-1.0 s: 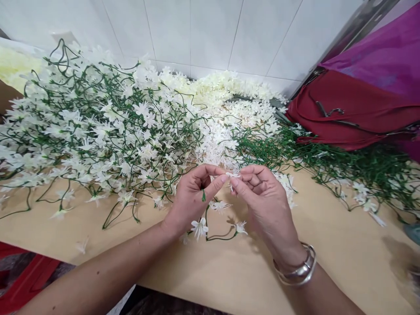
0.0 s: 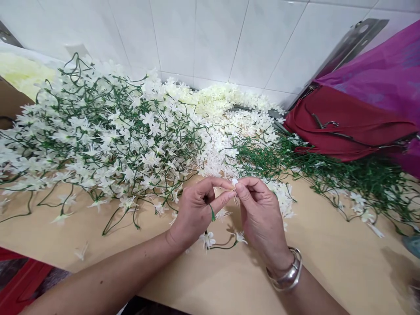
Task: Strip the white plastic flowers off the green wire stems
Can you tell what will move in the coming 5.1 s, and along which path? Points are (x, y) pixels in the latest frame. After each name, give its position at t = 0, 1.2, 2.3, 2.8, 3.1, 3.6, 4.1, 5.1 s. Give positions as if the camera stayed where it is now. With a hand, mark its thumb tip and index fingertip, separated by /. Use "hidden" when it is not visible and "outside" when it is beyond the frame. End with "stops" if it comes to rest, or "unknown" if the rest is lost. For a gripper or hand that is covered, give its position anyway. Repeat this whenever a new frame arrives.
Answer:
green wire stem with white flowers: (209, 227) (211, 223) (211, 228) (201, 220) (201, 220) (200, 223) (198, 225) (195, 221)
small white plastic blossom: (235, 183) (253, 178) (221, 206) (242, 192) (241, 194) (238, 194) (233, 192) hidden
left hand: (233, 192)/(232, 189) (225, 192)/(225, 178) (222, 196)/(224, 202) (223, 188)/(227, 189) (225, 184)/(227, 195) (230, 191)/(232, 202) (229, 191)/(226, 205) (183, 150)/(182, 134)
right hand: (236, 183)/(236, 186) (255, 179)/(257, 179) (224, 201)/(223, 202) (241, 188)/(242, 191) (241, 191)/(240, 191) (238, 192)/(239, 193) (232, 189)/(235, 193) (248, 177)/(245, 176)

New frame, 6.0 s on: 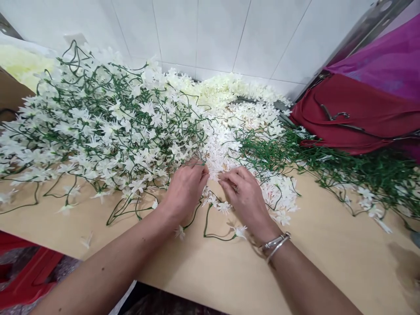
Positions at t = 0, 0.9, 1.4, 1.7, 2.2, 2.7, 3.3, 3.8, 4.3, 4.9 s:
green wire stem with white flowers: (196, 210) (196, 210) (196, 210) (196, 210) (196, 210) (195, 223) (203, 203) (196, 185) (189, 190) (189, 190)
bent green stem with white flowers: (215, 235) (215, 235) (215, 235) (215, 235) (215, 235) (215, 235) (215, 235) (215, 235) (225, 205) (223, 204)
small white plastic blossom: hidden (231, 175) (235, 174) (239, 177) (251, 172) (258, 170) (254, 172) (228, 189) (236, 188) (244, 183)
left hand: (206, 173)/(206, 177) (232, 175)/(230, 175) (231, 183)/(236, 183) (231, 185)/(237, 184) (219, 168)/(223, 160) (232, 207)/(231, 200) (210, 157)/(208, 156) (184, 146)/(184, 143) (183, 143)/(181, 126) (182, 132)/(183, 120)
right hand: (222, 180)/(219, 180) (239, 179)/(236, 177) (235, 179)/(235, 182) (240, 181)/(243, 183) (248, 173)/(261, 173) (255, 170)/(269, 172) (251, 172)/(264, 175) (230, 188)/(236, 189) (242, 188)/(237, 193) (248, 183)/(252, 188)

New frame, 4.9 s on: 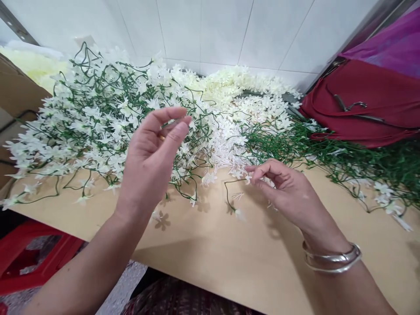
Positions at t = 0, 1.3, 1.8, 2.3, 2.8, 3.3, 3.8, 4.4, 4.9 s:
bent green stem with white flowers: (228, 196) (289, 195) (291, 200) (291, 200) (291, 200) (291, 200) hidden hidden hidden
small white plastic blossom: (249, 177) (301, 193) (285, 179) (280, 173) (270, 172) (261, 175) (264, 172) (256, 175) (250, 179)
short green wire stem: hidden hidden hidden hidden (238, 164) (237, 174) (243, 180) (238, 194) (245, 194)
right hand: (253, 177)/(258, 181) (299, 188)/(303, 189) (287, 179)/(292, 182) (285, 169)/(286, 171) (276, 172)/(274, 176) (265, 174)/(270, 177) (264, 173)/(274, 174) (258, 175)/(266, 176) (251, 177)/(259, 180)

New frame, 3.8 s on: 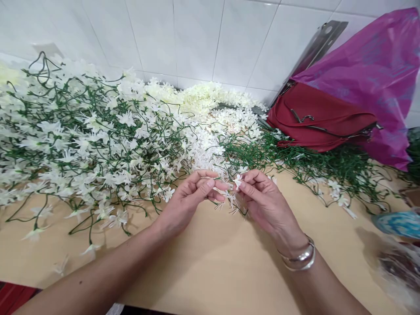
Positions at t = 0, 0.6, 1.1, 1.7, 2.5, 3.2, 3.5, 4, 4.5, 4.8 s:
small white plastic blossom: (238, 181) (232, 185) (227, 188) (226, 188) (227, 192) (224, 192) (225, 190) (225, 190) (224, 197) (224, 197)
short green wire stem: (220, 191) (218, 205) (224, 204) (219, 203) (225, 209) (224, 209) (222, 208) (220, 206) (222, 210) (222, 210)
left hand: (215, 181)/(219, 177) (220, 185)/(221, 183) (224, 187)/(223, 188) (224, 190)/(224, 188) (223, 191)/(220, 195) (223, 191)/(219, 195) (219, 190)/(218, 194) (218, 191)/(218, 196) (219, 193)/(219, 199) (220, 195)/(219, 200)
right hand: (238, 183)/(247, 182) (233, 185)/(241, 185) (227, 188)/(234, 189) (224, 185)/(235, 190) (226, 190)/(235, 191) (224, 189)/(231, 188) (224, 191)/(225, 187) (223, 192)/(225, 193) (223, 193)/(224, 198) (223, 193)/(225, 199)

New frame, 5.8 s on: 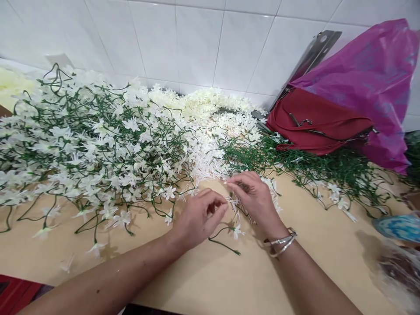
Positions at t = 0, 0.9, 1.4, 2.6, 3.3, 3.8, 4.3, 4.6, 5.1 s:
left hand: (226, 207)/(226, 209) (236, 270)/(231, 251) (235, 243)/(231, 245) (218, 183)/(212, 182) (221, 190)/(222, 190) (221, 190)/(219, 191) (221, 186)/(216, 185) (223, 188)/(219, 189) (224, 187)/(220, 185)
right hand: (229, 182)/(227, 185) (223, 202)/(221, 208) (260, 170)/(258, 170) (231, 185)/(232, 184) (225, 188)/(224, 192) (227, 189)/(224, 194) (223, 188)/(221, 191) (223, 187)/(223, 190) (224, 186)/(224, 190)

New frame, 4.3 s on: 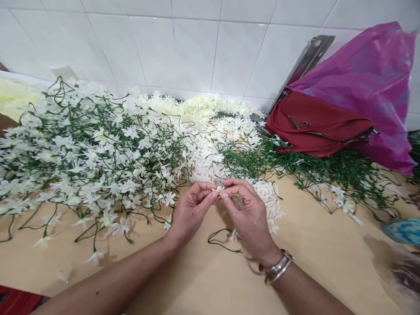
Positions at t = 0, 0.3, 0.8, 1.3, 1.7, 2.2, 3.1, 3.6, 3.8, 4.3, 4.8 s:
small white plastic blossom: (235, 234) (235, 234) (235, 234) (235, 234) (235, 234) (246, 244) (222, 208) (226, 217) (223, 214) (223, 213) hidden
short green wire stem: (213, 242) (213, 242) (213, 242) (213, 242) (213, 242) (224, 235) (217, 212) (213, 217) stops
small white plastic blossom: (219, 189) (222, 187) (220, 190) (224, 190) (246, 181) (248, 182) (229, 202) (228, 198) (225, 198) (222, 196) (220, 196)
left hand: (220, 192)/(216, 190) (222, 193)/(218, 194) (223, 192)/(219, 190) (221, 196)/(223, 196) (238, 239)/(231, 223) (231, 224)/(234, 222) (223, 198)/(223, 201) (223, 197)/(222, 204) (222, 197)/(219, 204) stops
right hand: (223, 193)/(220, 197) (222, 192)/(222, 195) (224, 192)/(224, 195) (224, 192)/(226, 194) (245, 180)/(249, 179) (245, 182)/(252, 180) (230, 200)/(234, 199) (227, 197)/(232, 196) (223, 197)/(229, 197) (222, 196)/(226, 197) (219, 198)/(225, 197)

